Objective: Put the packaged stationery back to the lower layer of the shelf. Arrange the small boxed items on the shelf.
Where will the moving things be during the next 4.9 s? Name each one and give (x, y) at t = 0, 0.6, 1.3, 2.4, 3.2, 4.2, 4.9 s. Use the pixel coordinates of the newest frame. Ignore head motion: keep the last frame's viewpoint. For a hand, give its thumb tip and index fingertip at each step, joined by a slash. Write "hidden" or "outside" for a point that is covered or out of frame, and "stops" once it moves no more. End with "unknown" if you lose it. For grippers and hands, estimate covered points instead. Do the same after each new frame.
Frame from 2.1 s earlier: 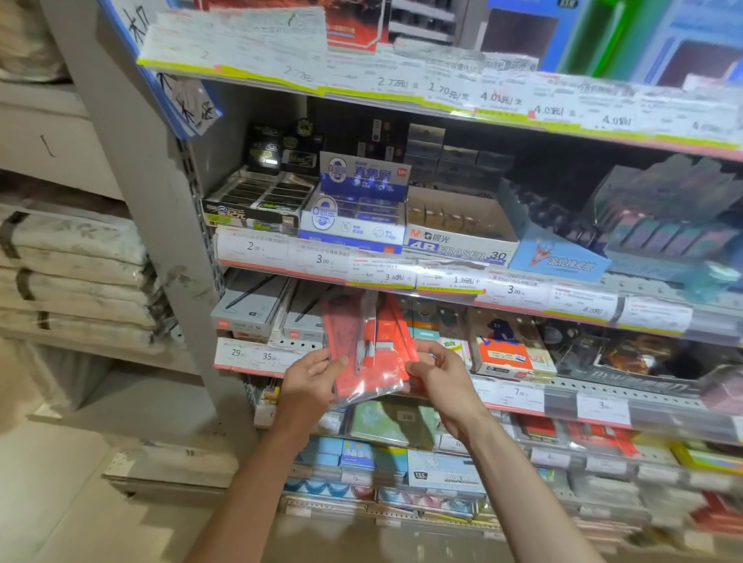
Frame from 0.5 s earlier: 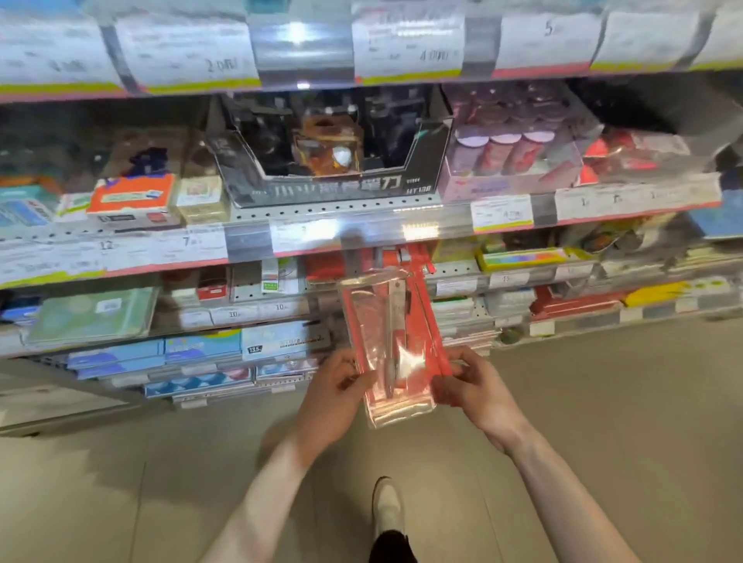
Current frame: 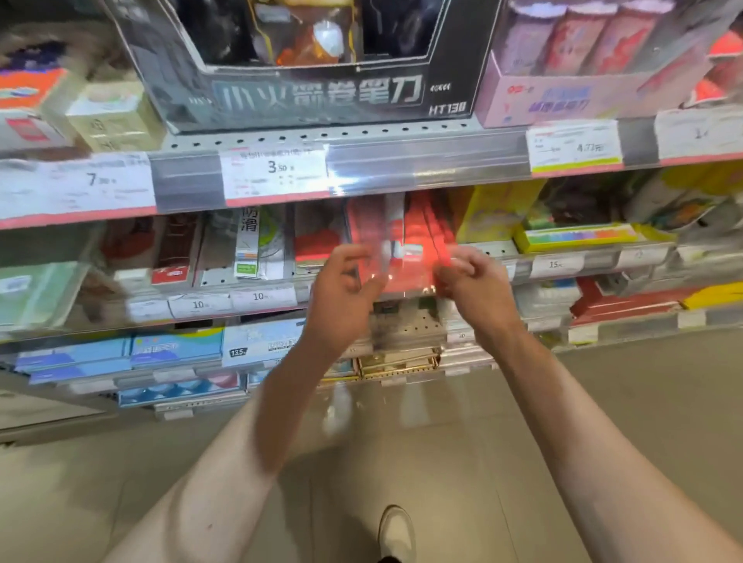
red stationery set in clear plastic pouch: (397, 246) (399, 221) (407, 245) stops
left hand: (388, 275)/(372, 250) (387, 242)/(368, 219) (367, 287)/(367, 265) outside outside outside outside
right hand: (439, 273)/(434, 256) (436, 253)/(434, 242) (465, 284)/(463, 267) outside outside outside outside

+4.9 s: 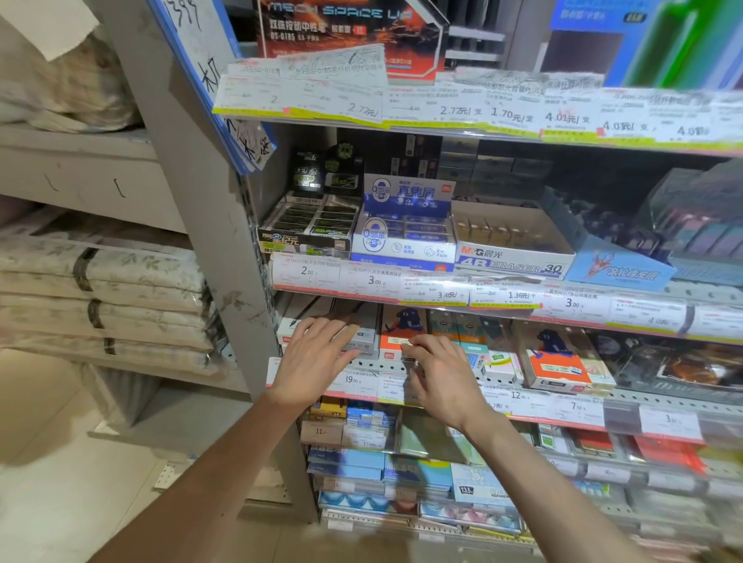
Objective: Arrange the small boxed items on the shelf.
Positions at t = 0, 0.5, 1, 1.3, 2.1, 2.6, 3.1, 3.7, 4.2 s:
orange and white box with blue figure: (553, 355) (553, 355) (552, 354) (551, 353) (407, 335) stops
left hand: (356, 349)/(351, 327) (374, 357)/(370, 329) (406, 360)/(396, 336) (403, 356)/(394, 330) (361, 351)/(365, 325) (391, 357)/(381, 324) (393, 347)/(385, 332) (395, 348)/(384, 336) (391, 346)/(385, 322)
right hand: (413, 372)/(405, 351) (423, 372)/(414, 342) (529, 379)/(553, 362) (533, 378)/(551, 355) (396, 358)/(411, 334) (419, 352)/(429, 322) (434, 366)/(445, 337) (414, 354)/(422, 329) (445, 365)/(456, 337)

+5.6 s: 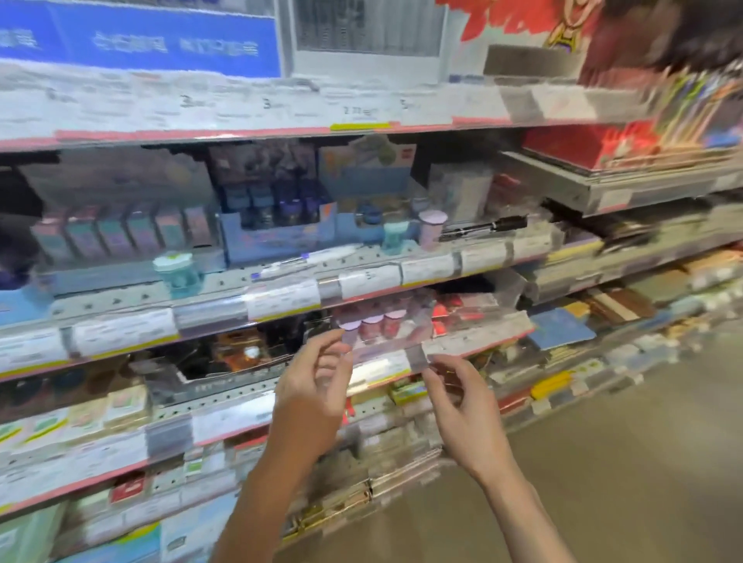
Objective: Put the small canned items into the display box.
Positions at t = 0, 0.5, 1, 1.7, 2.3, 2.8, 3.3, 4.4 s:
small pink cup-shaped can: (432, 228) (432, 228) (436, 227) (440, 216) (438, 312) (422, 312) (415, 316) (415, 315)
left hand: (347, 359)/(349, 338) (375, 294)/(374, 274) (380, 266)/(364, 251) (386, 262)/(374, 257) stops
right hand: (428, 374)/(427, 359) (457, 300)/(452, 285) (458, 228)/(451, 207) (439, 219)/(442, 205) (442, 320)/(438, 305) (424, 316)/(424, 309) (419, 317)/(414, 311) (415, 227)/(404, 210)

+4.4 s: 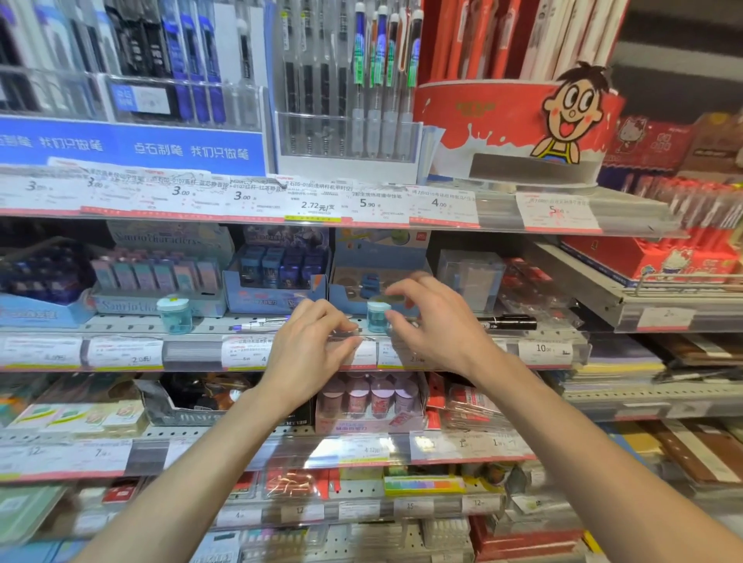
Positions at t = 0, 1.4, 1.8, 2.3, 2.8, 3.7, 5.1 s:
small teal cup-shaped can: (378, 315) (406, 292) (392, 288) hidden hidden (389, 287) (389, 287)
small blue eraser pack: (370, 288) (370, 288) (370, 288) (370, 289) (323, 263) (252, 273) hidden
left hand: (360, 339)/(349, 331) (360, 337)/(351, 330) (325, 338)/(315, 323) (256, 337)/(238, 329) (253, 337)/(232, 330) stops
right hand: (390, 311)/(387, 292) (398, 292)/(395, 286) (380, 289)/(377, 279) (369, 284)/(367, 279) (329, 257)/(328, 249) (242, 265)/(241, 266) (371, 275)/(366, 275)

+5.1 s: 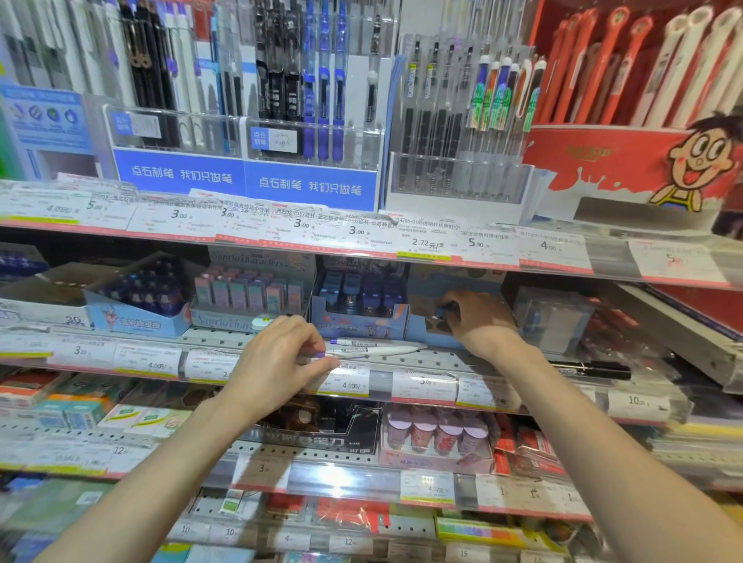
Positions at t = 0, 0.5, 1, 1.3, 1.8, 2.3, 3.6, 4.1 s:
small teal cup-shaped can: (264, 329) (264, 329) (264, 329) (264, 329) (264, 329) (261, 340) (342, 318) (438, 323)
small blue eraser pack: (441, 313) (383, 285) (358, 296) (354, 298) (356, 300) hidden hidden hidden
left hand: (339, 363)/(319, 355) (339, 364)/(318, 355) (338, 363)/(317, 355) (339, 361)/(318, 354) (338, 364)/(318, 355) (285, 350)/(274, 337) (313, 358)/(298, 346) (373, 360)/(355, 355)
right hand: (448, 307)/(441, 306) (391, 282)/(388, 272) (355, 291)/(349, 287) (351, 291)/(345, 288) (354, 299)/(350, 294) (355, 312)/(348, 304) (337, 315)/(340, 297) (441, 325)/(435, 309)

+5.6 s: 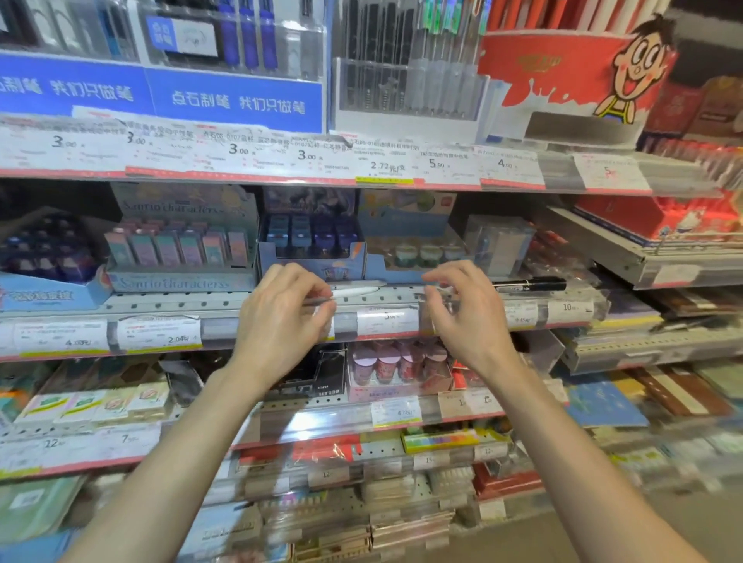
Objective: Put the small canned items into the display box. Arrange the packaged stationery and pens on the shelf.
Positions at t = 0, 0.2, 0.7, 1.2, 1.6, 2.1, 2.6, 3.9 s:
clear stationery packet with red and white label: hidden hidden (554, 356) (517, 361) (511, 362) (539, 367) (638, 300) (593, 239)
left hand: (330, 306)/(323, 300) (361, 306)/(356, 302) (503, 350)/(508, 349) (502, 368)/(495, 348) (493, 370)/(486, 349) (512, 384)/(510, 359) (588, 314)/(591, 285) (512, 250)/(517, 230)
right hand: (432, 289)/(426, 279) (464, 294)/(458, 290) (580, 323)/(572, 321) (532, 376)/(523, 361) (527, 376)/(524, 359) (562, 383)/(554, 362) (677, 334)/(662, 309) (590, 257)/(586, 246)

